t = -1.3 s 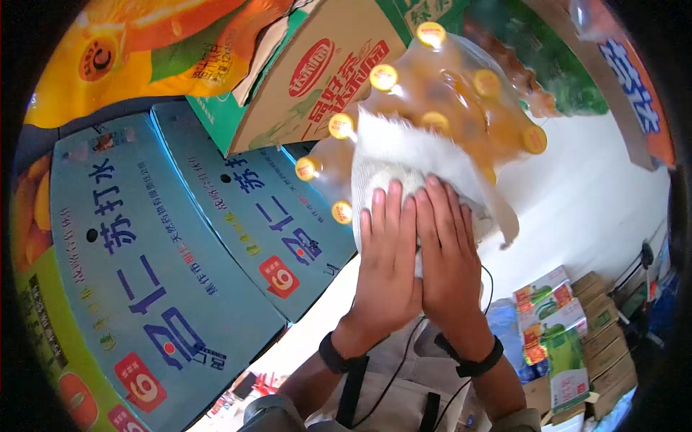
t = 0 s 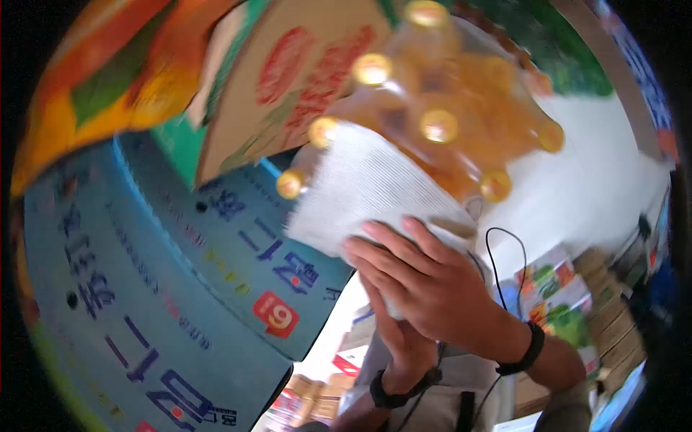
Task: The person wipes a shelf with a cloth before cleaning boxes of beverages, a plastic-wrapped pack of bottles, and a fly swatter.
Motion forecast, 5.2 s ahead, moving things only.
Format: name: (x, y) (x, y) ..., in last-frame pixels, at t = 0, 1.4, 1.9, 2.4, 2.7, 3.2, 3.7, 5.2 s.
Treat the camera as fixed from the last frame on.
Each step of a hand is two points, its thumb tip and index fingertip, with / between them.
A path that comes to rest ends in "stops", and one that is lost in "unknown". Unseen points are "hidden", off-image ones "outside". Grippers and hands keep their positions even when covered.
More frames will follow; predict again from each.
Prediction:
white cleaning cloth: (373, 194) (468, 189) (502, 167) (500, 141) (473, 176) (465, 191) (473, 192) (494, 137)
left hand: (406, 287)/(355, 259) (440, 245)/(464, 210) (473, 207)/(500, 176) (479, 188)/(507, 163) (448, 225)/(468, 200) (447, 222)/(463, 207) (458, 217)/(470, 201) (474, 165)/(489, 142)
right hand: (381, 288)/(362, 252) (425, 233)/(456, 203) (468, 196)/(494, 168) (437, 183)/(462, 162) (433, 209)/(459, 186) (436, 227)/(452, 203) (450, 224)/(464, 203) (473, 162)/(490, 140)

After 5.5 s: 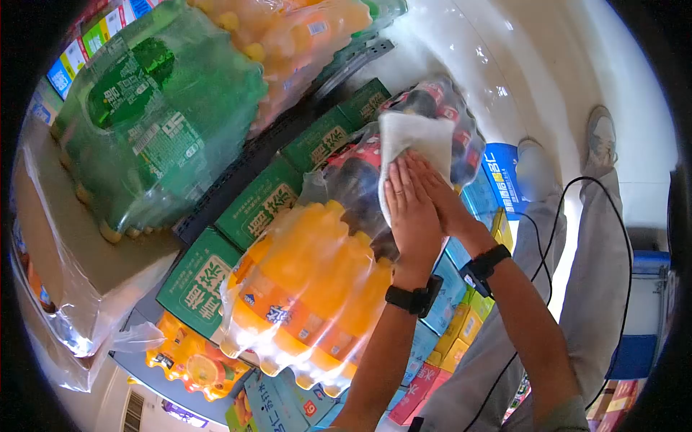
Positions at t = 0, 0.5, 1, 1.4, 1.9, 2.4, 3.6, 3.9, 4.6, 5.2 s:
white cleaning cloth: (415, 146) (420, 155) (420, 166) (416, 203) (436, 227) (450, 233) (406, 224) (427, 247) (453, 273) (472, 284)
left hand: (425, 200)/(407, 167) (431, 206)/(412, 172) (432, 217)/(412, 183) (426, 260)/(407, 228) (439, 275)/(427, 244) (450, 278)/(443, 249) (422, 281)/(415, 243) (435, 302)/(435, 268) (447, 309)/(426, 271) (457, 297)/(449, 265)
right hand: (409, 203)/(401, 162) (414, 211)/(406, 171) (414, 226)/(411, 183) (404, 264)/(398, 222) (420, 272)/(416, 239) (433, 282)/(435, 245) (400, 284)/(391, 251) (430, 299)/(419, 272) (464, 289)/(457, 273) (480, 288)/(465, 281)

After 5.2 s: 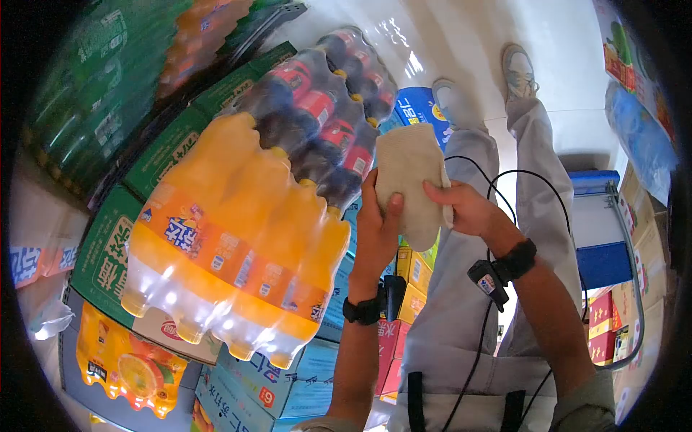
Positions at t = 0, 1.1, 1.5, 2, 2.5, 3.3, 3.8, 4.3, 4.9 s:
white cleaning cloth: (412, 181) (505, 131) outside (342, 35) (323, 33) (282, 50) (270, 58) (274, 59) (353, 18)
left hand: (398, 193)/(380, 168) (472, 167)/(474, 157) (419, 23)/(415, 16) (329, 66)/(323, 56) (310, 58)/(306, 65) (272, 90)/(271, 92) (263, 96)/(258, 106) (260, 100)/(267, 107) (344, 14)/(347, 18)
right hand: (422, 179)/(402, 187) (495, 169)/(491, 159) (430, 38)/(430, 17) (332, 65)/(321, 44) (312, 59)/(302, 59) (276, 70)/(282, 78) (267, 108)/(250, 99) (280, 99)/(261, 91) (357, 29)/(356, 29)

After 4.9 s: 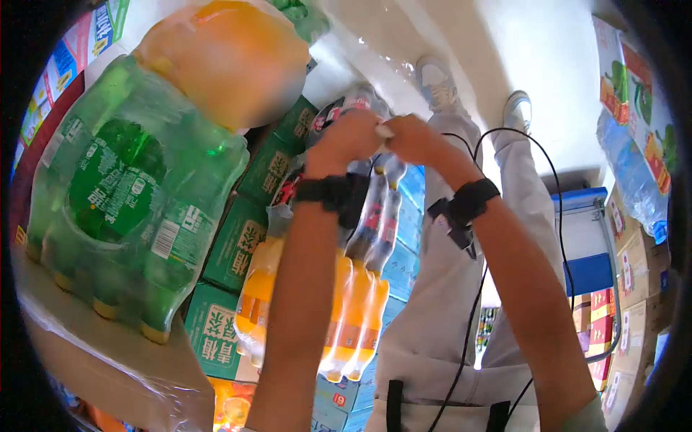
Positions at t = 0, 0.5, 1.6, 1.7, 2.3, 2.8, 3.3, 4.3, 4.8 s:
white cleaning cloth: (384, 132) (467, 44) outside outside outside outside hidden hidden hidden
left hand: (378, 134)/(378, 132) (444, 75)/(447, 70) outside outside outside outside unknown
right hand: (388, 143)/(385, 136) (466, 78)/(452, 65) unknown

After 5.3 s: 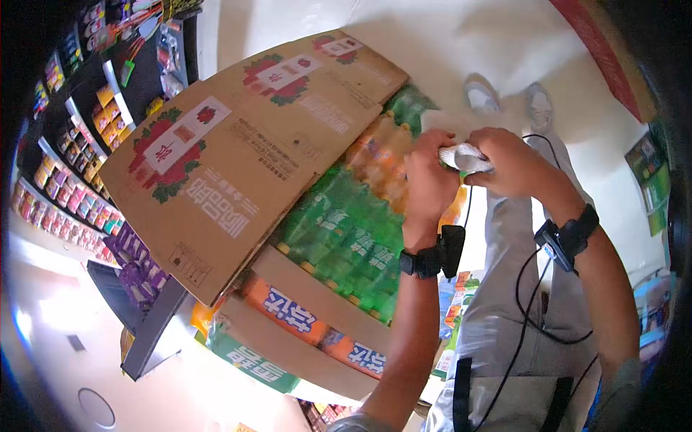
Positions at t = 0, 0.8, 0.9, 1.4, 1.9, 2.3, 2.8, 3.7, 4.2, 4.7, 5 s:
white cleaning cloth: (460, 151) (362, 57) (331, 42) outside outside outside (150, 5) (155, 6) (157, 12) stops
left hand: (456, 158)/(455, 146) (373, 57)/(364, 43) (337, 40)/(328, 32) outside outside outside (145, 14)/(149, 12) (154, 6)/(157, 6) (153, 12)/(157, 13) stops
right hand: (474, 180)/(474, 157) (395, 58)/(392, 49) (353, 35)/(348, 26) outside outside outside (149, 3)/(153, 1) (144, 18)/(143, 15) (122, 25)/(123, 22) (95, 32)/(96, 31) unknown

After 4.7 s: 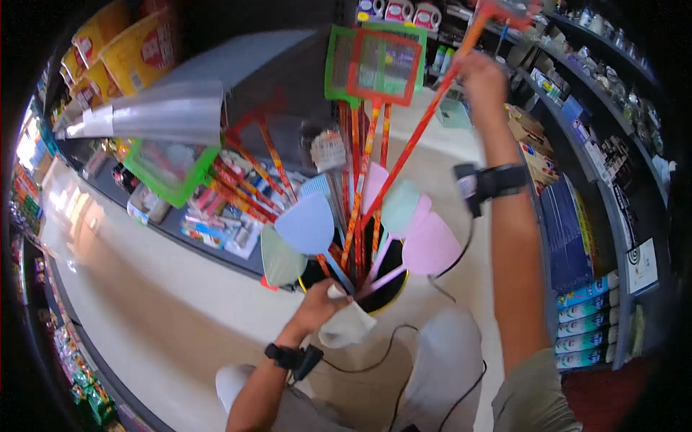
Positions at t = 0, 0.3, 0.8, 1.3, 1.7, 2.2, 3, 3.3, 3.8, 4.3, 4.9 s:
white cleaning cloth: (346, 322) (339, 321) (354, 280) (297, 240) (292, 289) (320, 279) (356, 298) (340, 281) (347, 288) (353, 297) (348, 292)
red square mesh fly swatter: (487, 16) (597, 73) (521, 78) (478, 137) (548, 243) (358, 294) (365, 274) (350, 287) (354, 286) (374, 284) (342, 288)
left hand: (352, 301)/(345, 297) (343, 294)/(336, 297) (312, 244)/(339, 243) (257, 217)/(289, 199) (248, 261)/(276, 254) (272, 255)/(312, 249) (316, 275)/(341, 266) (301, 274)/(327, 267) (306, 275)/(333, 269) (295, 270)/(324, 263) (324, 285)/(327, 271)
right hand: (458, 60)/(453, 62) (619, 49)/(603, 46) (539, 160)/(526, 178) (478, 288)/(461, 274) (541, 294)/(529, 294) (437, 396)/(447, 410) (419, 376)/(422, 397) (416, 390)/(414, 405) (414, 389)/(414, 405) (410, 396)/(410, 404) (466, 333)/(473, 310)

